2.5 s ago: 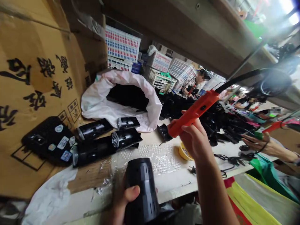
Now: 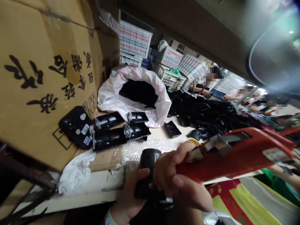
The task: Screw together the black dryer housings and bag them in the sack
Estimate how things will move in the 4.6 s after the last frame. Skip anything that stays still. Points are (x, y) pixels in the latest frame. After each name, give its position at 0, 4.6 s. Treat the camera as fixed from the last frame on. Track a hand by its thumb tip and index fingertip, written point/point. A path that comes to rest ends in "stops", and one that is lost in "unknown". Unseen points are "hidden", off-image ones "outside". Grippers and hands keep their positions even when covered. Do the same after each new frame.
red electric screwdriver: (230, 156) (251, 130)
black dryer housing: (151, 174) (156, 171)
left hand: (146, 173)/(148, 172) (145, 172)/(144, 161)
right hand: (184, 174)/(189, 160) (183, 157)/(185, 161)

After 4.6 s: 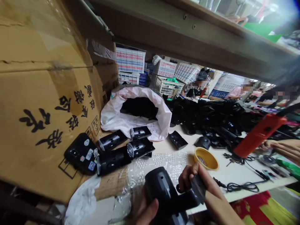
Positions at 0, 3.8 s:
black dryer housing: (164, 194) outside
left hand: (152, 197)/(151, 182) (59, 218)/(96, 198)
right hand: (189, 175)/(193, 180) outside

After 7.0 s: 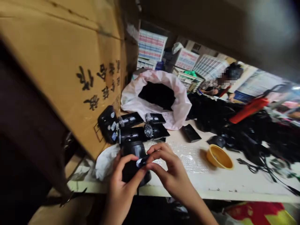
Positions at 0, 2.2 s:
red electric screwdriver: (248, 111) (254, 134)
left hand: (143, 167)/(134, 160) (137, 166)/(137, 167)
right hand: (147, 161)/(147, 165) (210, 137)/(220, 132)

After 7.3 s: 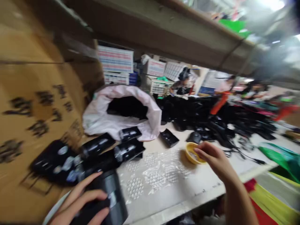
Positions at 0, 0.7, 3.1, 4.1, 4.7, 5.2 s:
red electric screwdriver: (219, 104) (219, 104) (176, 119) (142, 167) (118, 190) (149, 157)
black dryer housing: (104, 199) (98, 215) (105, 206) (99, 212) (100, 212) (98, 216)
left hand: (101, 204)/(99, 199) (95, 217)/(104, 203) (99, 213)/(106, 203) (98, 212)/(109, 202) (99, 214)/(106, 200) (102, 213)/(104, 197)
right hand: (191, 148)/(195, 153) (107, 208)/(105, 217) (160, 126)/(167, 122) (119, 165)/(134, 154) (99, 182)/(116, 170) (130, 151)/(140, 148)

